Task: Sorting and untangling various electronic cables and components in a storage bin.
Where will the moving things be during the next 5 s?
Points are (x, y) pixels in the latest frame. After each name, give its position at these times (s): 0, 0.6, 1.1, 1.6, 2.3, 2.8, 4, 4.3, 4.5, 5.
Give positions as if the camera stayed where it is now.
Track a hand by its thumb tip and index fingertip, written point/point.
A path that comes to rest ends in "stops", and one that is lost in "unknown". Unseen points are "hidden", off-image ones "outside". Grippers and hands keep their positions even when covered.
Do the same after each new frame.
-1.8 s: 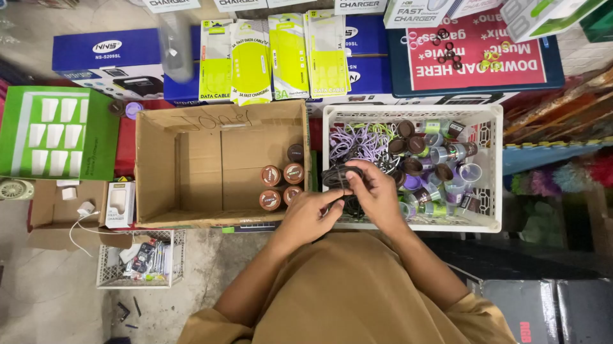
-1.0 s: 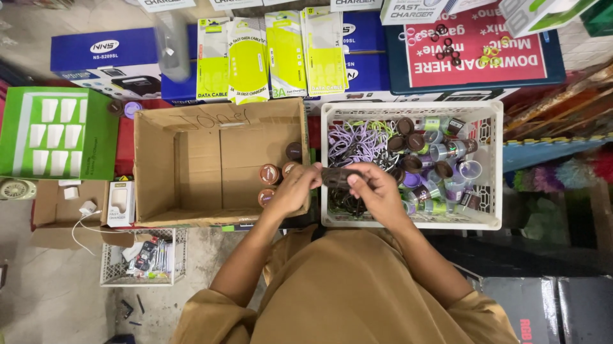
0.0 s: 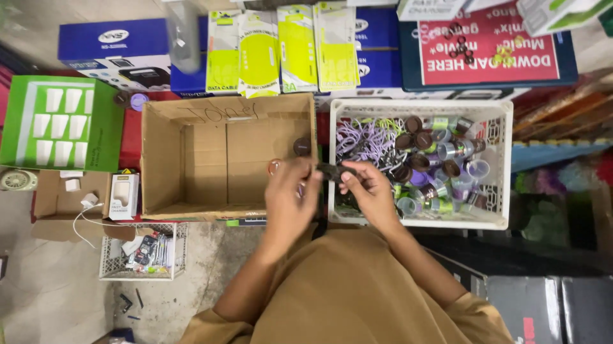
coiled black cable: (332, 172) (331, 169) (328, 176) (330, 175) (335, 194) (341, 202) (331, 203) (333, 202) (335, 201) (334, 191)
left hand: (315, 171)/(313, 162) (317, 178)/(317, 164) (327, 182)/(326, 170) (326, 183)/(323, 166) (335, 195)/(323, 186) (332, 202)/(330, 192) (329, 200)/(316, 198) (329, 203)/(323, 195) (329, 203)/(329, 192) (326, 202)/(323, 179)
right hand: (346, 177)/(344, 165) (347, 175)/(344, 157) (342, 180)/(340, 167) (342, 179)/(342, 165) (340, 195)/(347, 188) (335, 209)/(340, 186) (342, 210)/(353, 201) (346, 206)/(352, 196) (347, 204)/(352, 193) (344, 205)/(351, 189)

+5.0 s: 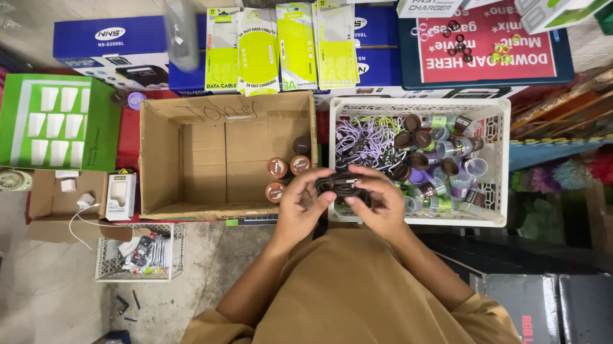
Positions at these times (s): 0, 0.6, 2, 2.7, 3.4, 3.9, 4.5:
coiled black cable: (340, 185) (341, 185) (341, 170) (343, 167) (343, 172) (343, 171) (347, 177)
left hand: (332, 195)/(329, 173) (338, 197)/(334, 171) (337, 182)/(333, 171) (327, 181)/(328, 162) (331, 180)/(327, 168) (336, 180)/(333, 172) (345, 194)/(343, 186)
right hand: (350, 199)/(357, 183) (350, 199)/(352, 172) (347, 182)/(347, 166) (355, 177)/(354, 158) (347, 185)/(353, 166) (349, 181)/(348, 164) (356, 173)/(351, 172)

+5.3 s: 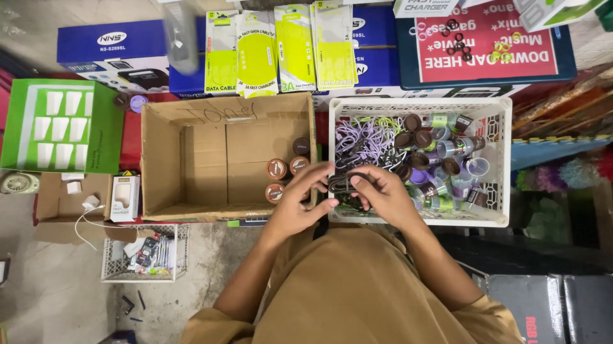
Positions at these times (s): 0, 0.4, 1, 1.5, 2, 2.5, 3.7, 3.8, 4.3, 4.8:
coiled black cable: (342, 184) (341, 193) (337, 186) (337, 176) (329, 175) (317, 173) (324, 180) (325, 181) (329, 179) (357, 183)
left hand: (336, 201)/(332, 167) (334, 206)/(332, 185) (324, 192)/(327, 178) (327, 186)/(320, 179) (330, 185)/(323, 180) (323, 184)/(318, 179) (313, 186)/(312, 177) (314, 185)/(312, 179) (318, 185)/(320, 176) (342, 191)/(347, 180)
right hand: (355, 180)/(348, 178) (346, 202)/(344, 184) (349, 196)/(343, 177) (345, 188)/(348, 165) (338, 184)/(338, 171) (330, 185)/(328, 175) (332, 186)/(327, 169) (329, 188)/(325, 172) (343, 181)/(337, 169) (376, 174)/(365, 170)

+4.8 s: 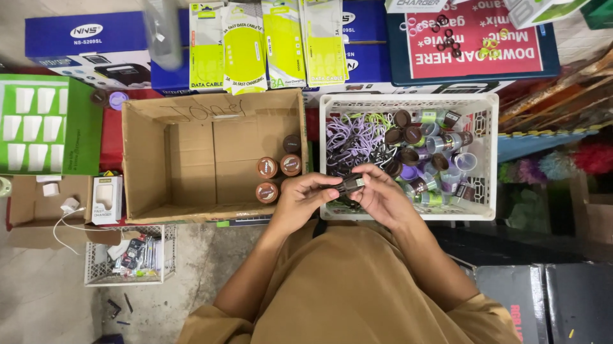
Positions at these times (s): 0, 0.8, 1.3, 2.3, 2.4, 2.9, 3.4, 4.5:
coiled black cable: (348, 184) (347, 173) (338, 179) (292, 181) (284, 183) (262, 183) (257, 186) (404, 187)
left hand: (333, 193)/(338, 181) (343, 182)/(338, 170) (339, 190)/(335, 171) (280, 186)/(283, 166) (269, 187)/(278, 174) (246, 190)/(253, 179) (242, 189)/(246, 181) (388, 191)/(387, 180)
right hand: (367, 175)/(356, 171) (358, 180)/(364, 168) (348, 180)/(351, 170) (307, 188)/(309, 174) (294, 189)/(293, 171) (271, 185)/(268, 169) (267, 184)/(262, 174) (419, 184)/(412, 176)

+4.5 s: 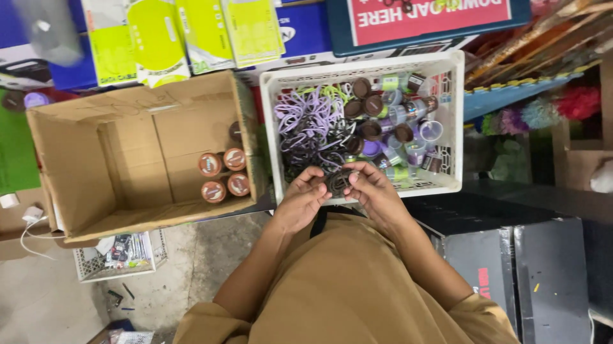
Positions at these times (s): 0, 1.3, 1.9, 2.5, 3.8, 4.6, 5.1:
coiled black cable: (338, 181) (392, 152) (358, 174) (339, 176) hidden hidden hidden
small clear plastic jar: hidden (391, 156) (358, 177) (336, 180) (342, 173) (352, 181) (338, 184)
dark brown round lid: hidden hidden hidden (366, 137) (346, 164) (349, 165) (335, 168)
left hand: (322, 186)/(321, 175) (395, 173)/(392, 137) (367, 187)/(364, 155) (345, 189)/(336, 160) (352, 185)/(342, 157) (356, 200)/(342, 159) (344, 202)/(328, 162)
right hand: (353, 176)/(346, 167) (399, 155)/(404, 139) (361, 172)/(357, 163) (368, 148)/(366, 137) (361, 163)/(351, 156) (350, 208)/(351, 157) (340, 207)/(338, 163)

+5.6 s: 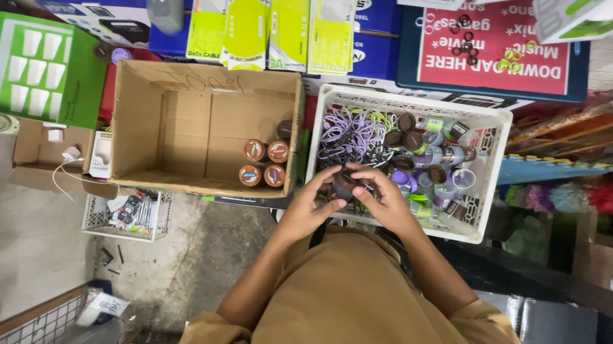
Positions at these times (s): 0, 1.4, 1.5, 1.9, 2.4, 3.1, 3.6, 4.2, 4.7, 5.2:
small clear plastic jar: (343, 187) (268, 118) (269, 119) (268, 116) (285, 130) (288, 126) stops
dark brown round lid: (348, 178) (275, 116) (276, 117) (274, 114) (291, 128) (288, 122) stops
loose black cable: hidden hidden hidden hidden hidden hidden hidden hidden (377, 153) (370, 176)
left hand: (344, 205)/(338, 168) (268, 128)/(277, 103) (268, 129)/(277, 103) (267, 124)/(275, 100) (277, 134)/(287, 113) (270, 120)/(283, 103) (312, 123)/(318, 107) (352, 144)/(359, 131) (372, 143)/(382, 133) (370, 168)/(366, 163)
right hand: (354, 192)/(354, 176) (279, 141)/(288, 128) (276, 139)/(285, 127) (273, 140)/(281, 127) (275, 144)/(283, 133) (289, 153)/(295, 142) (337, 166)/(340, 156) (390, 195)/(388, 184) (395, 196)/(392, 184) (366, 179)/(366, 173)

